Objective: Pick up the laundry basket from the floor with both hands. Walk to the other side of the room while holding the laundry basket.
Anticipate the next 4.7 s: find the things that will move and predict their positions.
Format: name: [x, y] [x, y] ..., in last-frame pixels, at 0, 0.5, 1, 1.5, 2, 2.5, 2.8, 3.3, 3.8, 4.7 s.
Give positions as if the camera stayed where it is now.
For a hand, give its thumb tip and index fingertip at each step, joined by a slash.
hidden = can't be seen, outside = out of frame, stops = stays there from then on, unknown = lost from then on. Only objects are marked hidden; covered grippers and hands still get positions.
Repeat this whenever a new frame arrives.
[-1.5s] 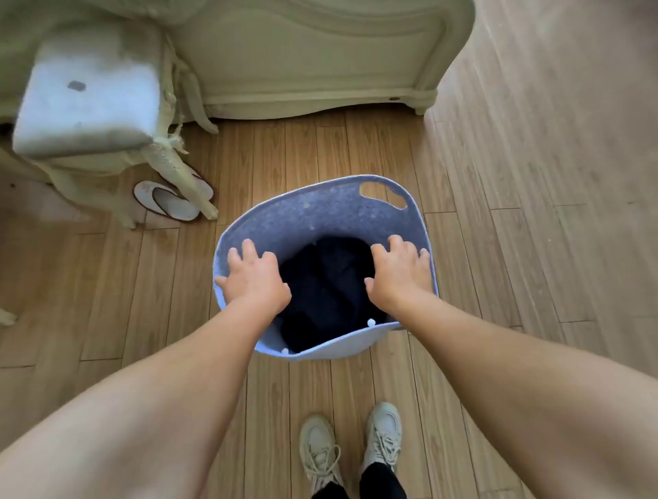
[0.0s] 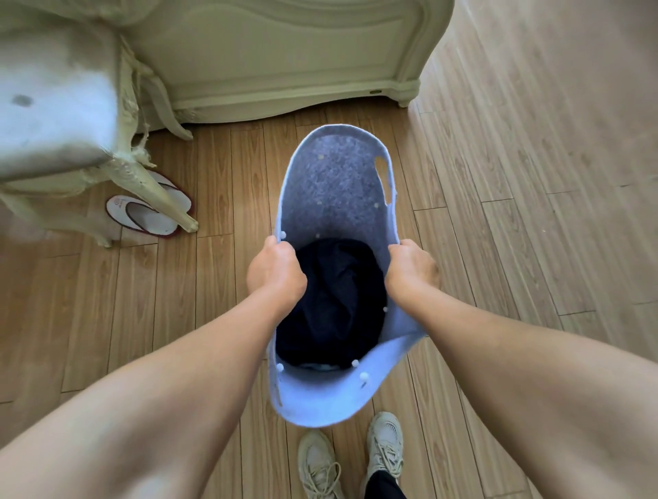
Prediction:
gray felt laundry basket: [337, 278] [408, 218] [493, 140] [538, 58] [571, 3] outside outside outside outside outside
left hand: [287, 268]/[287, 262] [366, 199]/[366, 196] [451, 115]/[451, 113] [511, 28]/[510, 20] outside outside outside outside outside outside

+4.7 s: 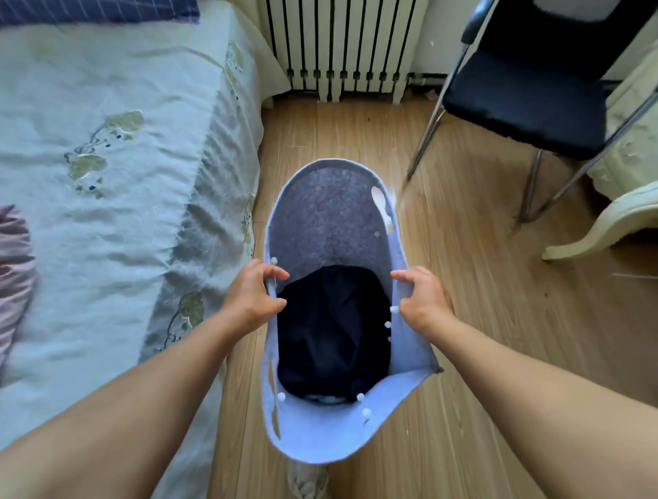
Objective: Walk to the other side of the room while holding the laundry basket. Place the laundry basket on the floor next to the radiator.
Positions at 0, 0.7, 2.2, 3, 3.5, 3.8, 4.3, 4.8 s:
gray felt laundry basket: [336, 310] [325, 187] [313, 37] [306, 16] stops
left hand: [282, 299]/[289, 277] [288, 178]/[292, 161] [282, 8]/[289, 24] outside outside/[279, 1] outside/[278, 0] [275, 6]/[273, 10] [277, 11]/[267, 9]
right hand: [410, 299]/[390, 270] [382, 179]/[368, 162] [340, 24]/[342, 26] [332, 0]/[335, 6] [333, 3]/[336, 7] [335, 0]/[338, 4] [332, 6]/[337, 6] [330, 8]/[335, 3]

